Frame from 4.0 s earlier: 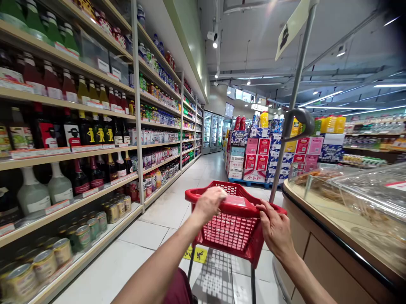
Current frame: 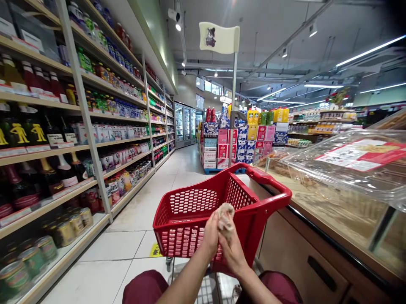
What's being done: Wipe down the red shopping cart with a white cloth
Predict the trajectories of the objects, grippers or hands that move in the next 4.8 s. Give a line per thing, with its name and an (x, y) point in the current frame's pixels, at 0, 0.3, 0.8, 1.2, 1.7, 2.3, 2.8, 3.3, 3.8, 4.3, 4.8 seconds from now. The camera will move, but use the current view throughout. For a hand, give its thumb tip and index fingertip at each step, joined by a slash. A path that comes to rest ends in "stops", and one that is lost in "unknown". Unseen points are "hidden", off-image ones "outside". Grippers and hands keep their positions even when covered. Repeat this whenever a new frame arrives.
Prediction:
white cloth: (226, 218) (262, 197) (248, 220) (230, 221) (286, 193) (246, 228) (262, 212) (263, 201) (228, 226) (176, 245) (184, 224)
left hand: (219, 213)/(226, 209) (217, 219)/(215, 208) (226, 225)/(223, 215) (231, 228)/(230, 222) (217, 222)/(217, 207) (215, 254)/(223, 230) (215, 255)/(222, 233) (215, 256)/(223, 232) (201, 256)/(208, 233) (152, 265)/(155, 241) (169, 260)/(172, 235)
right hand: (219, 233)/(221, 215) (257, 203)/(257, 190) (243, 224)/(238, 214) (233, 247)/(232, 224) (283, 217)/(275, 201) (262, 237)/(249, 226) (272, 230)/(261, 218) (259, 227)/(251, 216) (232, 241)/(223, 231) (174, 250)/(165, 246) (191, 243)/(180, 237)

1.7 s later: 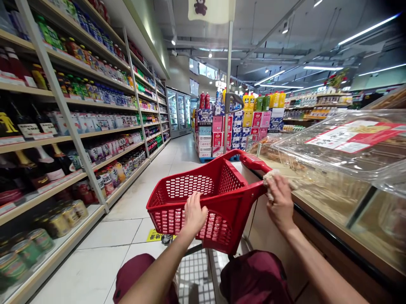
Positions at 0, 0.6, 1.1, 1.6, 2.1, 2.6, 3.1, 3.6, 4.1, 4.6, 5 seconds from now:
white cloth: (272, 180) (232, 216) (248, 200) (249, 189) (215, 215) (165, 234) (172, 214) (192, 210) (207, 223) (225, 197) (239, 192)
left hand: (204, 212)/(204, 197) (202, 241)/(210, 219) (202, 242)/(209, 221) (201, 243)/(210, 220) (188, 244)/(195, 221) (140, 255)/(143, 232) (156, 249)/(159, 225) (174, 244)/(177, 220) (193, 239)/(196, 217) (204, 236)/(208, 214) (209, 234)/(215, 213)
right hand: (268, 204)/(260, 188) (247, 223)/(235, 213) (257, 216)/(246, 205) (244, 214)/(237, 204) (218, 228)/(210, 219) (162, 240)/(153, 237) (179, 232)/(167, 227) (197, 229)/(187, 221) (211, 231)/(202, 223) (228, 221)/(222, 211) (241, 219)/(234, 208)

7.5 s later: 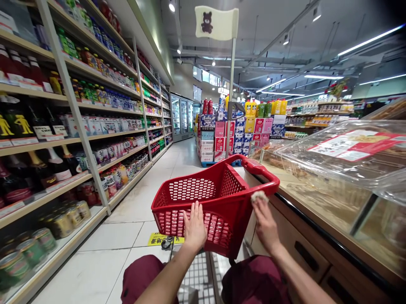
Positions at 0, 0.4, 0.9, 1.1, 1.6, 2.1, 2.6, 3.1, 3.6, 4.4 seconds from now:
white cloth: (259, 198) (248, 200) (227, 217) (224, 195) (206, 220) (179, 218) (160, 214) (174, 207) (192, 201) (259, 179)
left hand: (200, 226)/(200, 205) (207, 233)/(209, 212) (202, 232)/(204, 211) (199, 233)/(199, 212) (189, 237)/(188, 215) (164, 240)/(165, 218) (148, 247)/(148, 225) (164, 234)/(165, 212) (182, 225)/(183, 206) (199, 223)/(200, 203)
right hand: (263, 221)/(255, 207) (250, 221)/(243, 210) (232, 222)/(222, 213) (227, 220)/(218, 210) (206, 229)/(197, 222) (184, 233)/(174, 228) (160, 235)/(154, 228) (182, 217)/(174, 210) (196, 205)/(191, 202) (256, 190)/(247, 183)

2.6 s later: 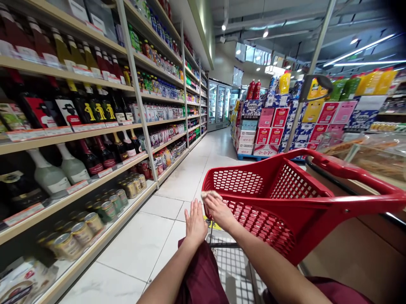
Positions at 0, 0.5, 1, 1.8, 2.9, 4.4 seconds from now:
white cloth: (209, 196) (225, 192) (249, 190) (364, 180) (324, 223) (233, 217)
left hand: (201, 223)/(200, 203) (216, 215)/(216, 195) (235, 212)/(235, 193) (256, 215)/(256, 194) (261, 218)/(265, 197) (217, 220)/(217, 200)
right hand: (211, 215)/(204, 207) (234, 203)/(226, 195) (253, 195)/(246, 191) (354, 195)/(336, 183) (339, 234)/(324, 217) (235, 215)/(227, 212)

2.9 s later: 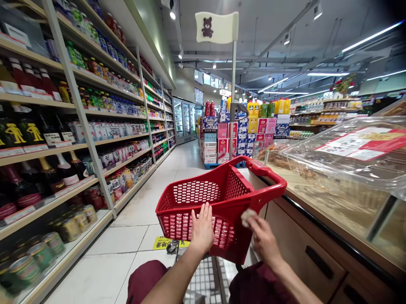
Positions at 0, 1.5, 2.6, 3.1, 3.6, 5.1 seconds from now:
white cloth: (248, 217) (185, 233) (199, 199) (217, 194) (233, 189) (259, 179)
left hand: (208, 226)/(211, 205) (169, 240)/(170, 218) (188, 226)/(187, 207) (201, 225)/(201, 204) stops
right hand: (257, 223)/(247, 212) (186, 230)/(180, 229) (202, 208)/(197, 203) (229, 203)/(219, 196) (250, 198)/(238, 190) (257, 198)/(249, 187)

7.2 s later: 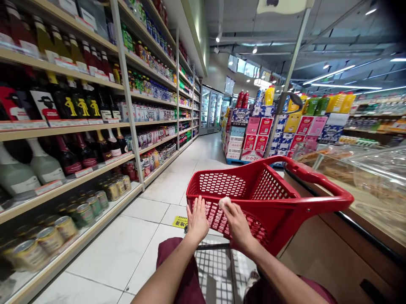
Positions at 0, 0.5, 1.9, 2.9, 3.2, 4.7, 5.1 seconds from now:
red shopping cart: (248, 205) (248, 205) (248, 205) (248, 205) (248, 205) (244, 195) (250, 193)
white cloth: (224, 203) (192, 199) (283, 188) (309, 184) (266, 191) (215, 195) (190, 190)
left hand: (204, 219)/(204, 200) (185, 222)/(183, 204) (234, 216)/(235, 196) (245, 219)/(246, 199) (257, 203)/(259, 188) (215, 201)/(217, 191) (193, 199)/(198, 188)
right hand: (228, 215)/(218, 204) (197, 215)/(190, 208) (303, 205)/(289, 193) (302, 201)/(291, 186) (264, 205)/(265, 186) (252, 203)/(248, 193) (251, 202)/(248, 193)

